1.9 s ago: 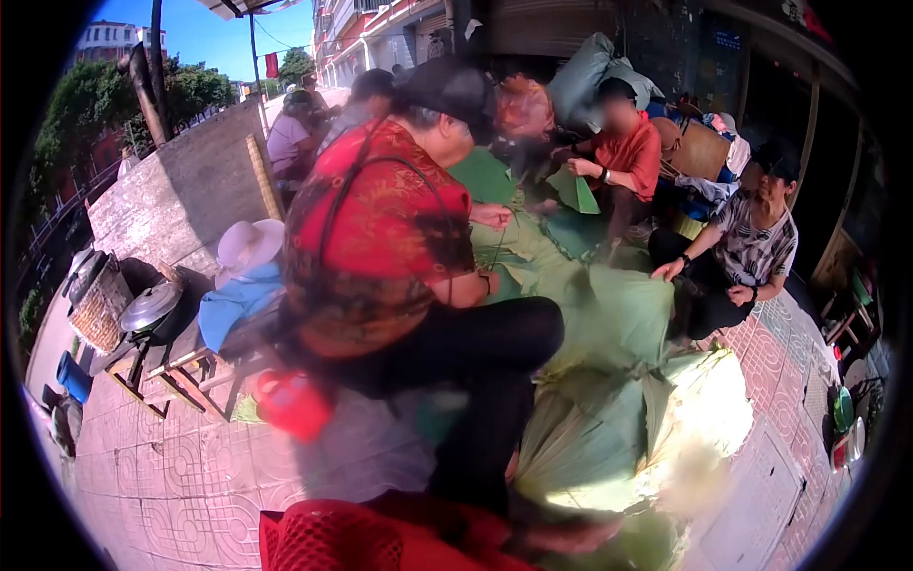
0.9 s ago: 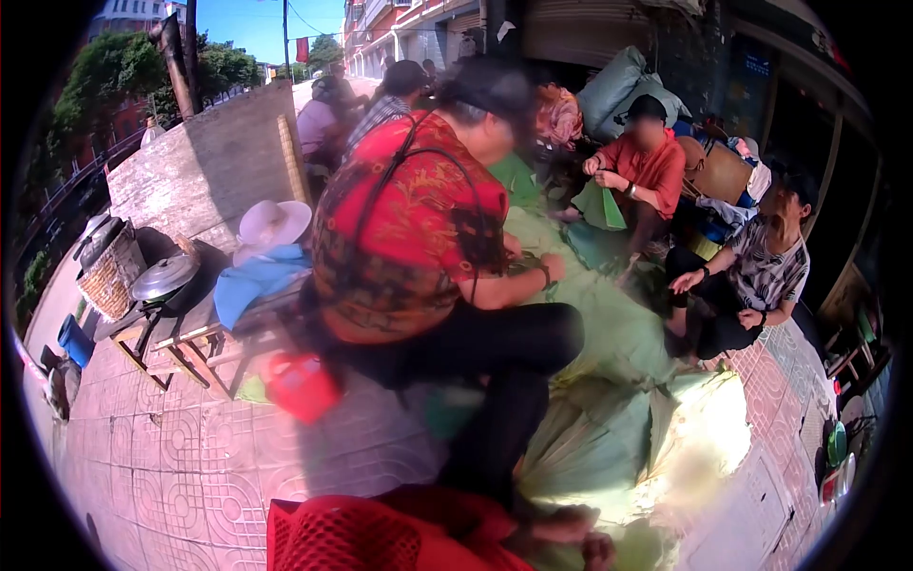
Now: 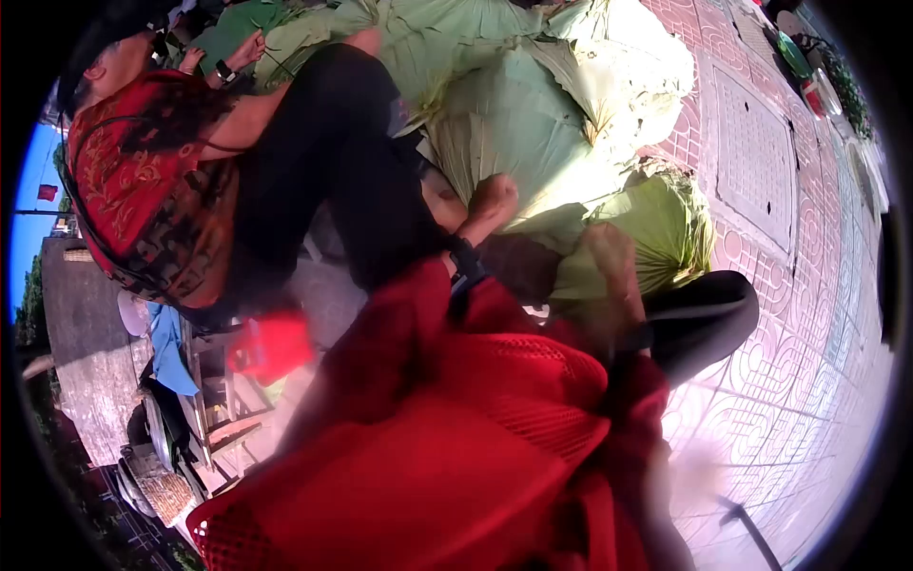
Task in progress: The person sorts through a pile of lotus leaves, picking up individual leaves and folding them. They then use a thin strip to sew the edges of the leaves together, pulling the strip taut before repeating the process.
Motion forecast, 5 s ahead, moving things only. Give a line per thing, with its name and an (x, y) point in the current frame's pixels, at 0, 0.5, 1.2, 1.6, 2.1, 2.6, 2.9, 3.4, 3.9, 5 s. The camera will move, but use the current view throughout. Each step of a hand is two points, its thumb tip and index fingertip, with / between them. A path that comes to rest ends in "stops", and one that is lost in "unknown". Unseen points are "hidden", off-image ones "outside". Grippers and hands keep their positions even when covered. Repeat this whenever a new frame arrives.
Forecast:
folded green lotus leaf: (511, 143) (511, 143) (520, 165) (529, 173) (536, 166) (561, 196) (584, 216) (598, 242) (584, 248) (600, 252)
thin pale blade-like strip: hidden (593, 215) (582, 217) (583, 222) (600, 223) (627, 223) (635, 222) (633, 214) (623, 215) hidden
left hand: (512, 194)/(510, 195) (479, 223)/(481, 225) (491, 218)/(491, 217) (507, 189)/(504, 188) (526, 182)/(524, 179) (546, 187)/(547, 201) (552, 175)/(555, 195) (594, 226)/(599, 197) (573, 203)/(566, 201) (584, 225)/(571, 223)
right hand: (599, 235)/(595, 235) (599, 234)/(595, 237) (591, 233)/(595, 223) (597, 239)/(598, 227) (603, 236)/(601, 239) (631, 236)/(624, 236) (640, 226)/(634, 229) (632, 225)/(628, 225) (628, 227)/(620, 227) (608, 233)/(600, 233)

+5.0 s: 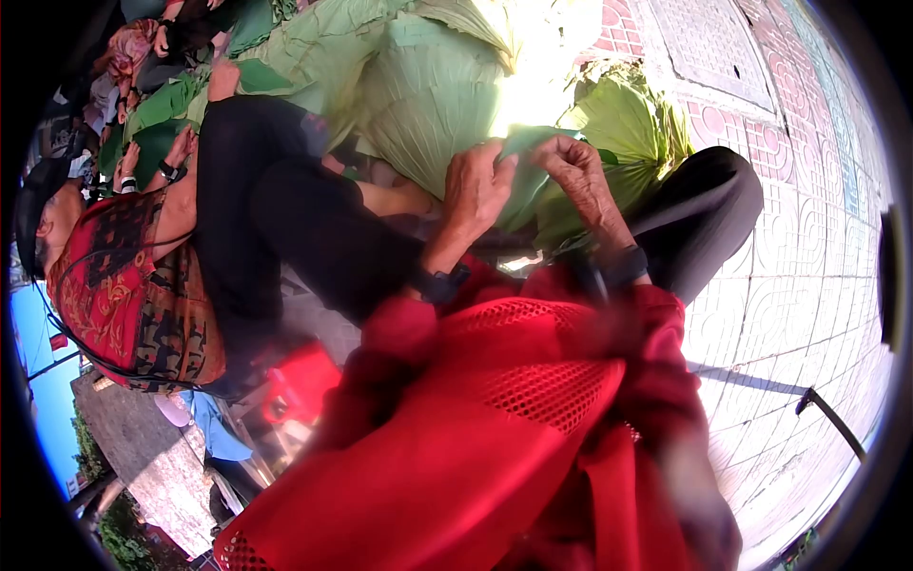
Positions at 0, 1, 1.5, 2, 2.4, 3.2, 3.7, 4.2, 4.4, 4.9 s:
folded green lotus leaf: (531, 183) (536, 199) (544, 211) (522, 169) (533, 211) (509, 217) (486, 201) (485, 183) (503, 177) (540, 175)
left hand: (513, 159)/(499, 163) (515, 168)/(509, 165) (523, 172)/(516, 172) (512, 167)/(516, 160) (512, 162)/(516, 156) (511, 175)/(511, 183) (537, 181)/(539, 160) (537, 181)/(543, 178) (538, 176)/(552, 176) (548, 164)/(559, 158)
right hand: (544, 157)/(537, 160) (540, 161)/(539, 171) (540, 162)/(543, 171) (544, 159)/(544, 164) (538, 170)/(539, 164) stops

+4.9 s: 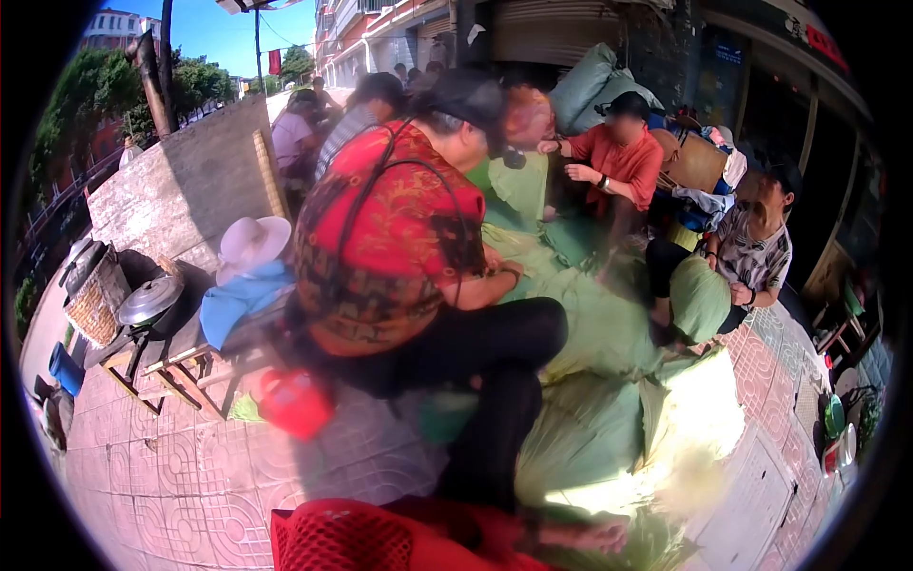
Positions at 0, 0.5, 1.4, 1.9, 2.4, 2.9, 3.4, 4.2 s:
folded green lotus leaf: (613, 534) (632, 543) stops
left hand: (622, 533)/(625, 534) (617, 537)/(620, 538) (590, 519)/(584, 518) (590, 519)/(584, 521) (577, 511)/(572, 514) stops

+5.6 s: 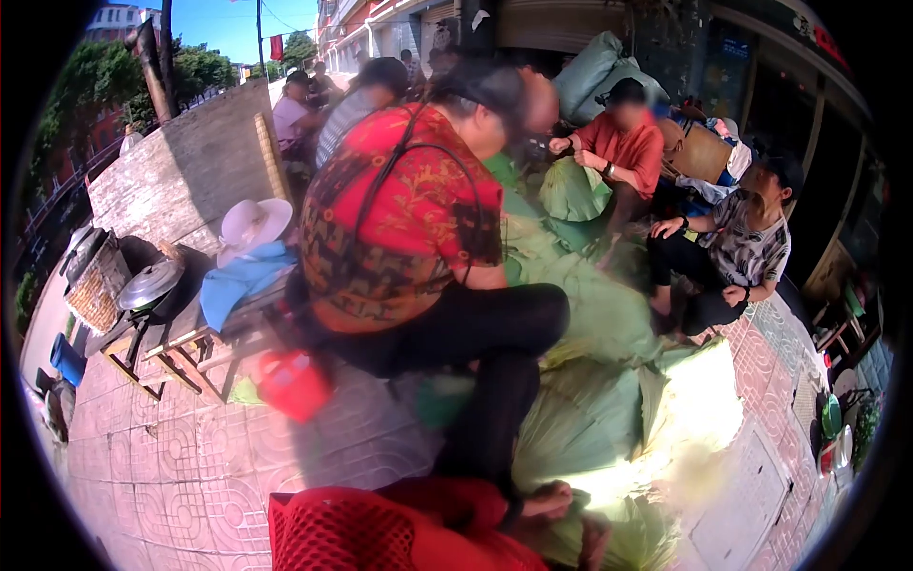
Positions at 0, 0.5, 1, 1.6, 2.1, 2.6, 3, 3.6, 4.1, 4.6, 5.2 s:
folded green lotus leaf: (582, 425) (582, 425) (582, 425) (581, 440) (601, 446) (573, 475) (569, 491) (569, 517) (593, 513) (607, 520) (603, 517)
left hand: (574, 498)/(568, 500) (564, 491)/(561, 496) (522, 457)/(519, 460) (521, 474)/(528, 470) (595, 476)/(593, 479) (584, 519)/(604, 501) (578, 524)/(590, 512) (594, 491)/(587, 492) (596, 494)/(592, 499) (603, 494)/(589, 503) (593, 497)/(579, 500)
right hand: (585, 528)/(587, 529) (601, 512)/(598, 514) (596, 516)/(594, 517) (611, 503)/(611, 501) (608, 518)/(608, 512) (598, 526)/(604, 514) (605, 526)/(609, 513) (607, 521)/(602, 518) (622, 510)/(616, 512) (611, 516)/(607, 513) (613, 518)/(610, 512)

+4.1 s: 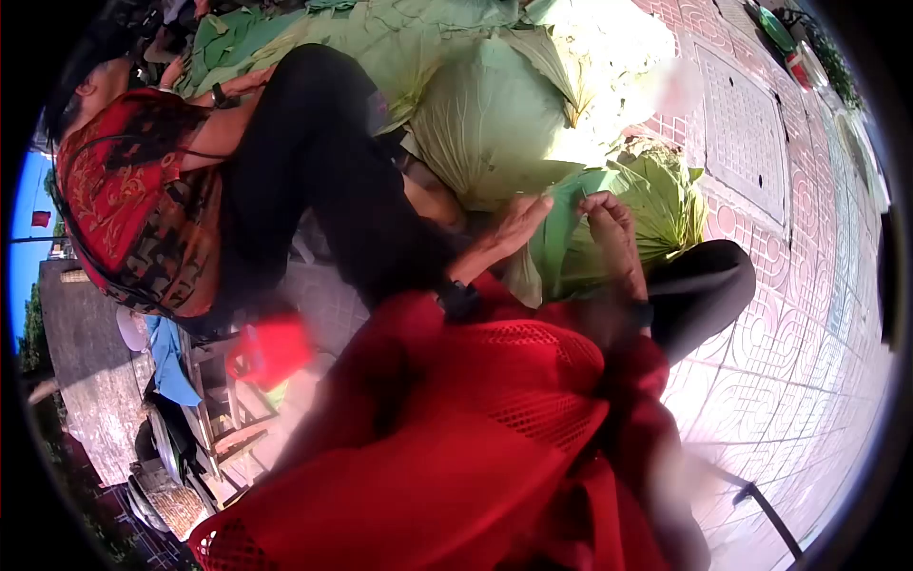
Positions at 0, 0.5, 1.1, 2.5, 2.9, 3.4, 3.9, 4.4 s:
folded green lotus leaf: (559, 228) (578, 230) (567, 229) (566, 236) (573, 238) (572, 237) (570, 242) (567, 234)
left hand: (547, 201)/(551, 206) (550, 199)/(546, 219) (545, 208)/(533, 222) (558, 215)/(558, 211) (558, 216)/(558, 211) (565, 222)/(557, 220) (567, 234)/(568, 221) (549, 224)/(554, 220)
right hand: (594, 203)/(588, 208) (585, 218)/(578, 217) (586, 224)/(579, 215) (588, 228)/(574, 223) (592, 225)/(592, 234) (587, 224)/(588, 232) (587, 227)/(587, 234) (566, 227)/(566, 229)

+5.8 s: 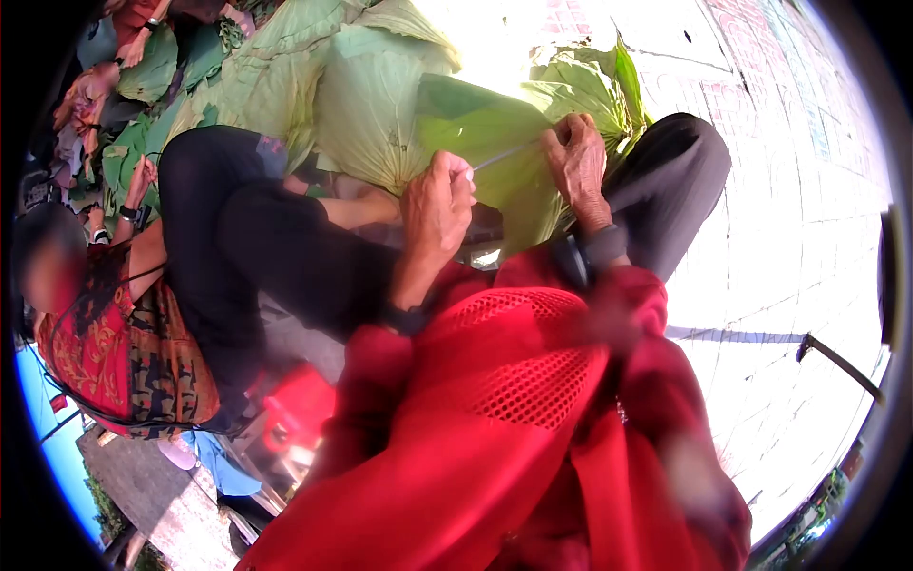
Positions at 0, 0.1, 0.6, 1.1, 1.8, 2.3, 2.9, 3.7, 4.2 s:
folded green lotus leaf: (496, 154) (519, 151) (559, 147) (544, 144) (553, 147) stops
thin pale blade-like strip: (496, 158) (501, 163) (528, 178) (521, 175) hidden hidden hidden hidden hidden
left hand: (465, 175)/(462, 173) (468, 177)/(466, 175) (505, 193)/(501, 192) (487, 192)/(483, 194) (499, 201)/(495, 200) stops
right hand: (546, 133)/(559, 136) (573, 132)/(585, 139) (623, 138)/(626, 151) (615, 124)/(618, 126) (578, 122)/(578, 121) (598, 96)/(598, 91) (567, 112)/(565, 101) (599, 84)/(600, 72) (594, 92)/(601, 77)

